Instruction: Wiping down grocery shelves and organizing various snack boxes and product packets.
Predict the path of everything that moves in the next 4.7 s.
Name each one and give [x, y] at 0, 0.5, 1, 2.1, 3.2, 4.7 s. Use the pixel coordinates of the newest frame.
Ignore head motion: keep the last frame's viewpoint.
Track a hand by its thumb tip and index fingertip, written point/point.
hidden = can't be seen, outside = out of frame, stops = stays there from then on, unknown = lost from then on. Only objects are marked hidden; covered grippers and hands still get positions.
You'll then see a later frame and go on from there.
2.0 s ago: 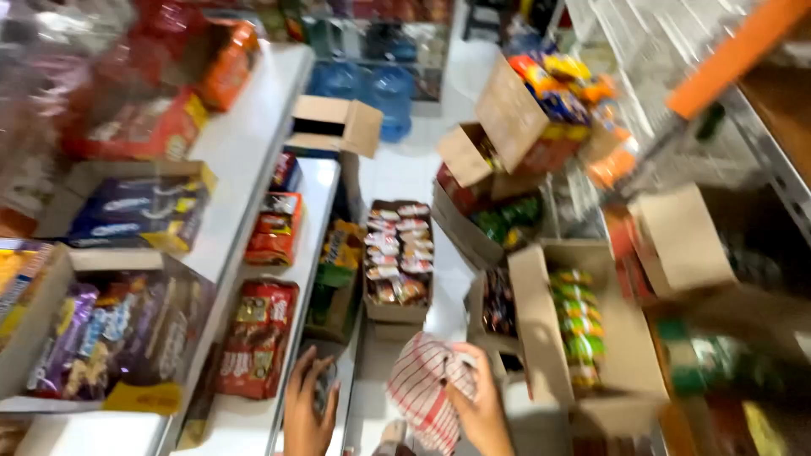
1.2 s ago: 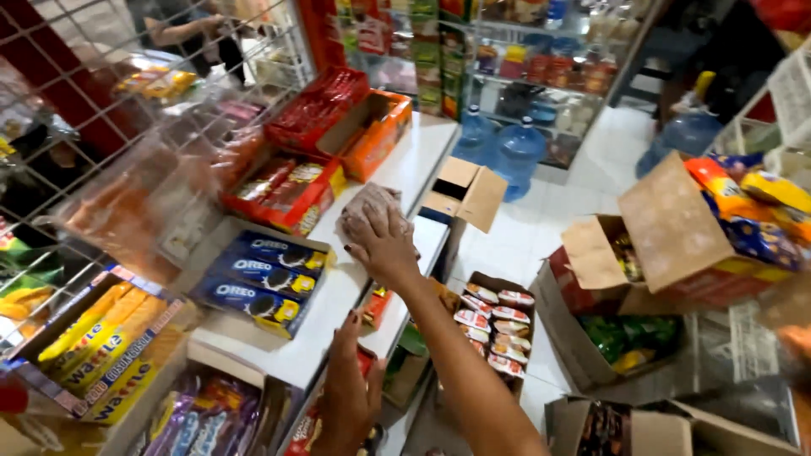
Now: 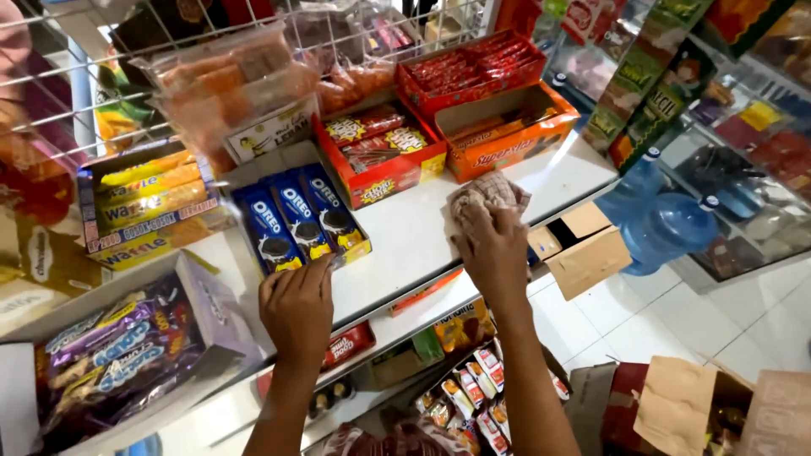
red-and-white checkered cloth: [487, 205] [398, 268] [399, 259] [433, 277] [466, 318] [432, 292]
left hand: [328, 269]/[328, 258] [339, 268]/[335, 243] [321, 291]/[331, 267] [414, 316]/[393, 265] [446, 309]/[447, 271] [415, 259]/[408, 272]
right hand: [460, 238]/[469, 206] [426, 300]/[415, 270] [413, 298]/[390, 271] [464, 289]/[471, 258] [488, 317]/[509, 277] [476, 306]/[472, 292]

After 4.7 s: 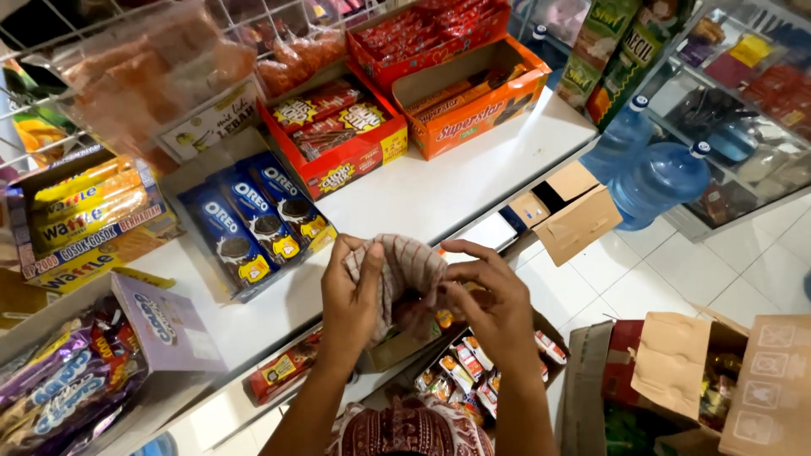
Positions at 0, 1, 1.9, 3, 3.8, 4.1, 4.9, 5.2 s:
red-and-white checkered cloth: [400, 279] [444, 263] [424, 270] [557, 128] [531, 156] [420, 249] [470, 302] [453, 362]
left hand: [376, 246]/[373, 260] [463, 323]/[417, 255] [409, 275]/[389, 236] [388, 291]/[407, 268] [395, 300]/[402, 264] [370, 298]/[368, 280] [378, 310]/[378, 278] [380, 304]/[377, 283]
right hand: [449, 288]/[443, 274] [473, 238]/[487, 230] [464, 294]/[464, 269] [564, 135]/[564, 128] [509, 167]/[529, 148] [444, 268]/[425, 239] [481, 315]/[488, 288] [468, 372]/[468, 346]

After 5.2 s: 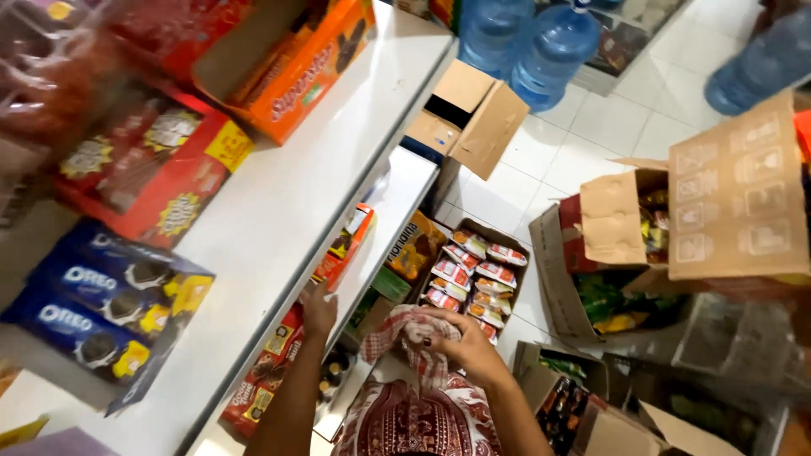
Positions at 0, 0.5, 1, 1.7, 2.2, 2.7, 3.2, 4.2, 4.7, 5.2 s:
red-and-white checkered cloth: [413, 336] [412, 338] [383, 373] [370, 441] [358, 438] [418, 383] [443, 387] [415, 62] [344, 175] [313, 164]
left hand: [336, 296]/[323, 278] [327, 293]/[326, 290] [306, 374]/[278, 346] [293, 375]/[277, 348] [307, 371]/[293, 348] [409, 388]/[404, 349] [429, 394]/[426, 350] [311, 326]/[295, 282] [282, 354]/[280, 333] [196, 327]/[167, 301]
right hand: [429, 340]/[422, 312] [425, 354]/[411, 325] [385, 391]/[378, 360] outside/[366, 431] outside/[355, 426] [407, 412]/[442, 366] [453, 394]/[462, 352] [407, 75]/[397, 52] [367, 185]/[321, 168] [332, 182]/[302, 158]

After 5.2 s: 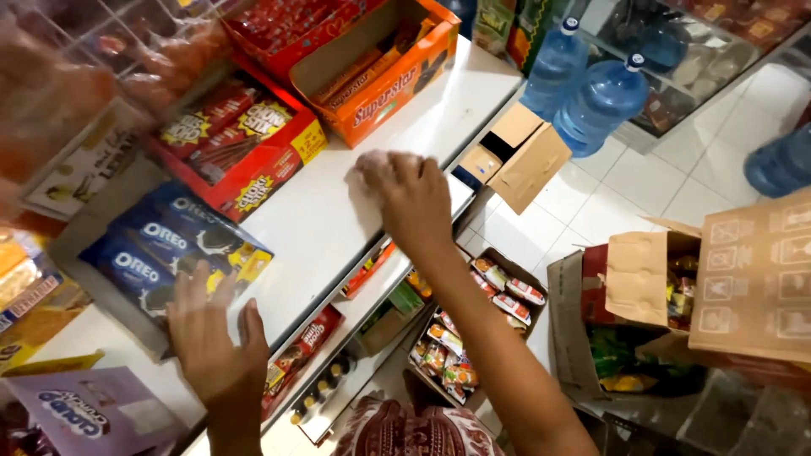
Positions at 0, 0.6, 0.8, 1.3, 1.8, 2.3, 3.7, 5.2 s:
red-and-white checkered cloth: [378, 175] [357, 234] [353, 235] [375, 187] [300, 314] [296, 331] [473, 112] [332, 300]
left hand: [248, 304]/[230, 274] [215, 331]/[232, 307] [221, 308]/[233, 294] [222, 332]/[228, 313] [222, 362]/[205, 346] [270, 342]/[261, 320] [319, 319]/[297, 283] [241, 311]/[233, 290]
right hand: [391, 195]/[370, 168] [382, 253]/[345, 231] [357, 260]/[337, 233] [376, 203]/[351, 182] [352, 317]/[293, 319] [298, 365]/[284, 361] [473, 124]/[459, 102] [365, 308]/[319, 301]

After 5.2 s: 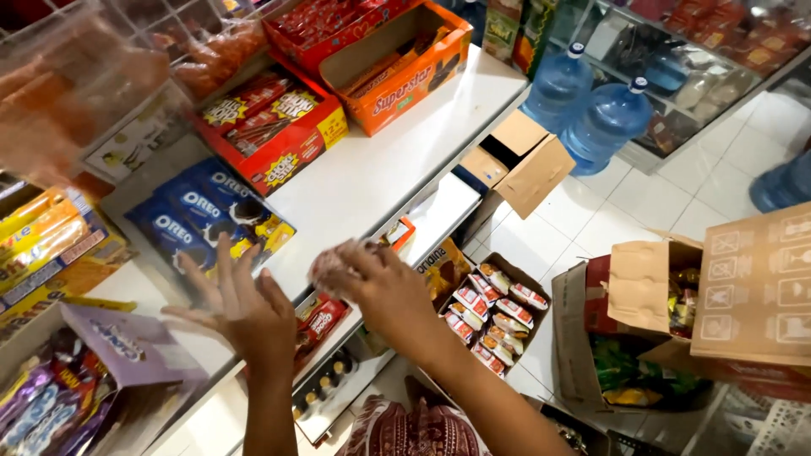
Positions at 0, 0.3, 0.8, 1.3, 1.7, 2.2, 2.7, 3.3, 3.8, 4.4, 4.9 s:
red-and-white checkered cloth: [342, 266] [353, 267] [349, 212] [302, 287] [320, 270] [293, 286] [404, 176] [357, 200] [412, 160] [444, 138] [385, 182]
left hand: [259, 271]/[254, 252] [234, 271]/[238, 266] [242, 291]/[239, 270] [253, 318]/[251, 294] [300, 330]/[299, 313] [268, 387]/[269, 378] [304, 301]/[309, 279] [326, 309]/[305, 258] [341, 307]/[327, 264] [333, 304]/[325, 269] [334, 298]/[322, 265]
right hand: [373, 276]/[331, 266] [373, 286]/[342, 273] [354, 244]/[332, 220] [304, 309]/[284, 286] [347, 289]/[312, 272] [319, 315]/[268, 298] [409, 186]/[393, 168] [355, 222]/[339, 197] [411, 175]/[406, 148] [438, 145]/[430, 136] [390, 203]/[365, 179]

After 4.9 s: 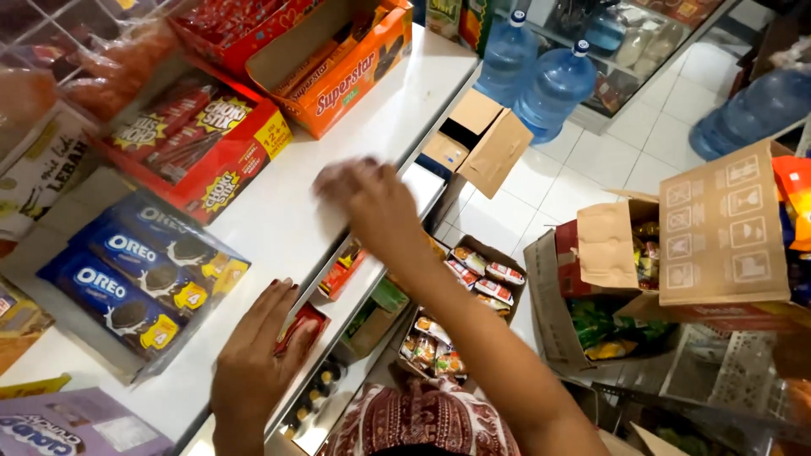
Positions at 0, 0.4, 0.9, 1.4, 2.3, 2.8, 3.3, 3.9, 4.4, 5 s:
red-and-white checkered cloth: [346, 185] [342, 187] [393, 115] [366, 161] [359, 177] [390, 128] [369, 135] [344, 176] [395, 129] [388, 141]
left hand: [310, 322]/[291, 288] [320, 333]/[294, 287] [328, 319]/[314, 276] [343, 294]/[297, 235] [346, 281]/[302, 231] [337, 277]/[300, 231] [337, 284]/[292, 232] [343, 283]/[295, 229] [353, 288]/[320, 231] [349, 294]/[317, 234]
right hand: [355, 207]/[323, 185] [333, 204]/[319, 187] [390, 130]/[379, 113] [362, 180]/[345, 158] [367, 204]/[343, 177] [382, 149]/[370, 127] [346, 150]/[343, 124] [339, 193]/[324, 177] [397, 142]/[385, 122] [392, 162]/[373, 142]

